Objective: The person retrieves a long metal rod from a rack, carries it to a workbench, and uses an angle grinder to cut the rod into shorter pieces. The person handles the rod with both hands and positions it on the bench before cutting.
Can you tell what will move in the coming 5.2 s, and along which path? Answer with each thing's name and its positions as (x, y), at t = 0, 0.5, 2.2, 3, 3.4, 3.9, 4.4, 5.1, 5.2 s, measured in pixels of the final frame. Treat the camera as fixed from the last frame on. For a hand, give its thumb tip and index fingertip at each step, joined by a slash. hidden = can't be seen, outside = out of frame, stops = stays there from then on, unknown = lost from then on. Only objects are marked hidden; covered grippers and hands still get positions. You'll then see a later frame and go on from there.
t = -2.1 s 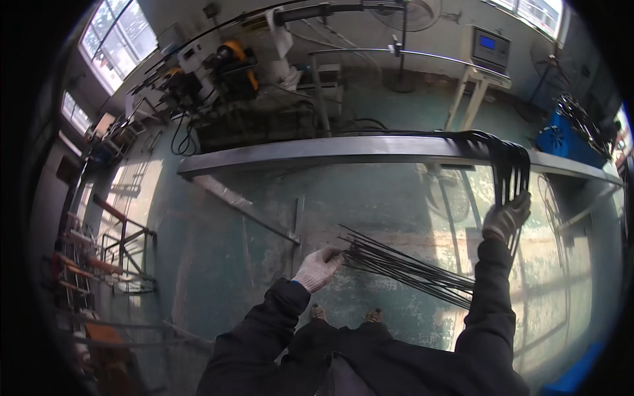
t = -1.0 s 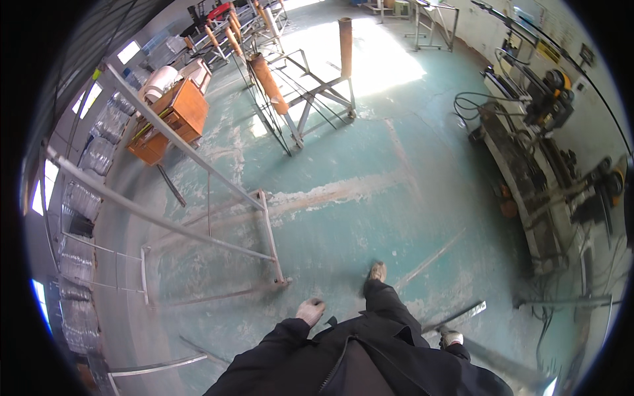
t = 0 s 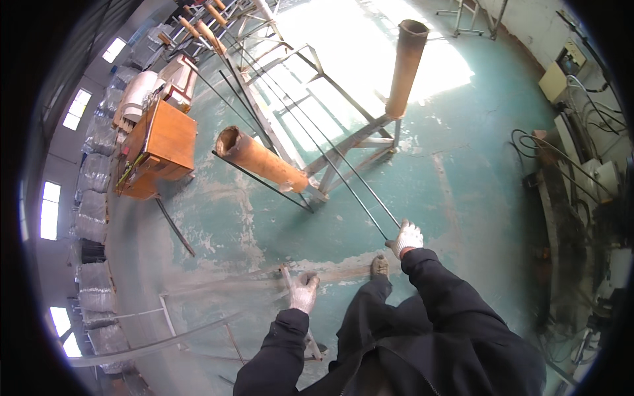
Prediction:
pair of long dark metal rods: (322, 146) (337, 144) hidden (620, 257) (620, 260) (621, 268) (617, 276) hidden hidden
left hand: (315, 278)/(316, 276) (340, 269)/(343, 270) (607, 121)/(608, 127) (595, 134)/(594, 134) (603, 143)/(601, 139) (607, 143)/(606, 138) (605, 145)/(602, 145) (572, 156)/(571, 157) (566, 163)/(564, 164)
right hand: (388, 243)/(406, 220) (398, 238)/(405, 242) unknown

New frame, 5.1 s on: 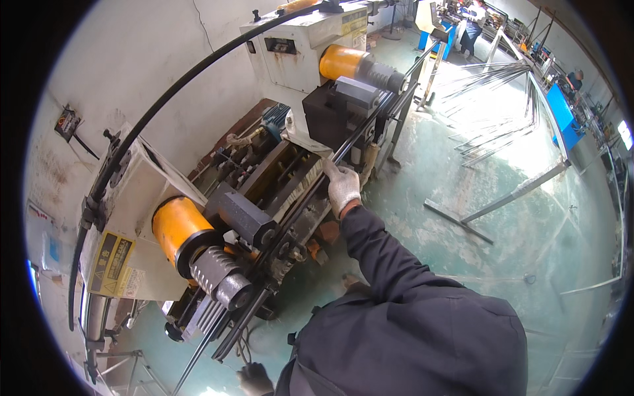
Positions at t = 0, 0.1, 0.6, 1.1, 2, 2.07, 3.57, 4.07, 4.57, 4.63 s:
pair of long dark metal rods: (303, 202) (305, 201) (299, 211) (283, 238) (221, 332) (221, 332) hidden hidden hidden hidden
left hand: (250, 365)/(251, 364) (262, 364)/(265, 364) (284, 372)/(281, 374) (280, 363)/(281, 363) (317, 363)/(322, 363) (322, 362)/(327, 363) outside outside unknown
right hand: (326, 161)/(324, 172) (327, 161)/(326, 171) (328, 158)/(329, 169) (334, 156)/(335, 165) (348, 157)/(351, 142) (349, 156)/(354, 140) unknown

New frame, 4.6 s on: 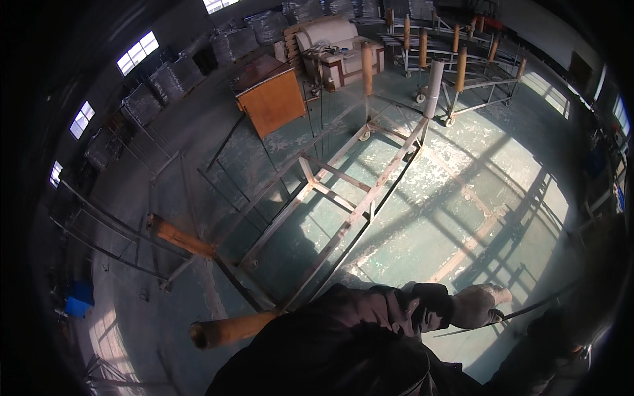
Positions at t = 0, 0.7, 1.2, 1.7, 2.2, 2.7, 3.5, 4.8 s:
single long dark metal rod: (530, 309) (479, 95) (485, 85) (500, 70) (509, 67) (522, 68) (522, 58) (525, 56)
left hand: (496, 313)/(504, 299) (516, 171)/(519, 171) (519, 112)/(519, 114) (515, 75)/(516, 76) (523, 73)/(524, 74) (533, 73)/(534, 74) (541, 67)/(542, 69) (538, 60)/(538, 61)
right hand: (619, 223)/(629, 196) (522, 143)/(526, 138) (535, 146)/(535, 153) (536, 113)/(537, 119) (543, 107)/(544, 111) (550, 103)/(551, 105) (557, 91)/(557, 92) (550, 78)/(550, 78)

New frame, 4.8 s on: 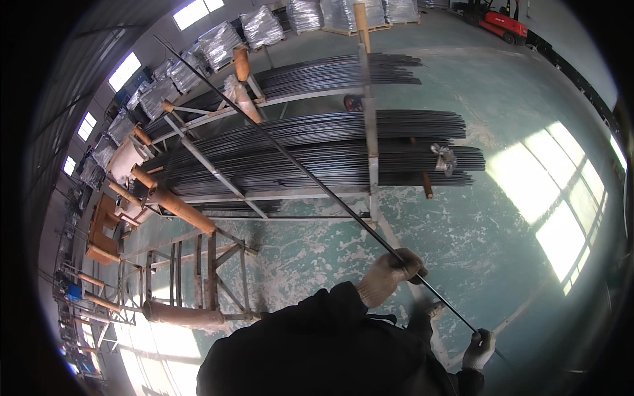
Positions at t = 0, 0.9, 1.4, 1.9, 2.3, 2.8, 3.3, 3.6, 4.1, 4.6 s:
single long dark metal rod: (342, 205) (466, 112) (477, 81) (467, 61) (432, 48) (411, 39) (406, 49) (406, 62) (401, 50) (400, 54)
small bunch of long black metal rods: hidden hidden hidden hidden hidden hidden hidden (377, 65) (387, 25) (394, 35)
left hand: (418, 265)/(419, 268) (515, 119)/(515, 121) (509, 80)/(507, 83) (495, 86)/(493, 90) (478, 72)/(477, 77) (464, 55)/(463, 58) (424, 49)/(421, 51) (412, 63)/(412, 65) (417, 53)/(417, 55) (409, 56)/(409, 57)
right hand: (478, 335)/(479, 335) (552, 193)/(551, 191) (551, 157)/(550, 157) (501, 79)/(500, 83) (451, 56)/(453, 61) (407, 47)/(408, 52) (397, 45)/(396, 49) (392, 70)/(394, 73) (402, 30)/(404, 34) (406, 40)/(408, 43)

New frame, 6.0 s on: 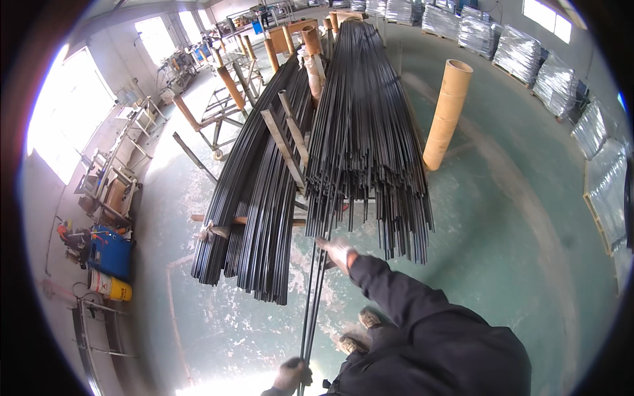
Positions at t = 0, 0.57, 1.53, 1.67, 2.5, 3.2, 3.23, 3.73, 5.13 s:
small bunch of long black metal rods: (321, 247) (320, 262) (323, 287) (316, 302) (310, 295) (328, 242) (328, 241) (309, 251) (140, 242)
left hand: (305, 364)/(306, 364) (306, 360)/(310, 360) (313, 382)/(315, 379) (302, 388)/(302, 383) (300, 368)/(300, 366) (315, 381)/(312, 381) (314, 382)/(312, 382) outside (158, 350)/(162, 353)
right hand: (319, 242)/(322, 247) (310, 297)/(312, 294) (326, 213)/(325, 220) (322, 207)/(318, 215) (314, 222)/(305, 229) (325, 236)/(321, 245) (325, 237)/(320, 246) (295, 261)/(291, 273) (118, 271)/(121, 276)

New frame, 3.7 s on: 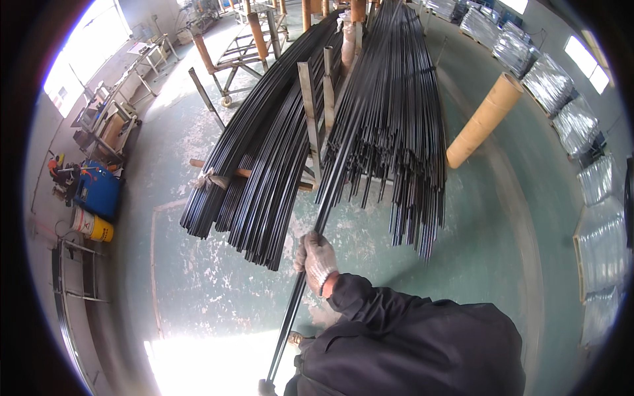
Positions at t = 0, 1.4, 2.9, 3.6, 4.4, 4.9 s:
small bunch of long black metal rods: (322, 220) (131, 182) (150, 76) (180, 44) (209, 18) (227, 9)
left hand: (278, 376)/(274, 375) (135, 302)/(137, 305) (130, 121)/(130, 122) (157, 76)/(157, 78) (191, 38)/(190, 39) (205, 27)/(205, 28)
right hand: (310, 229)/(303, 242) (103, 213)/(105, 219) (136, 87)/(135, 90) (171, 49)/(169, 51) (201, 20)/(200, 21) (220, 10)/(219, 12)

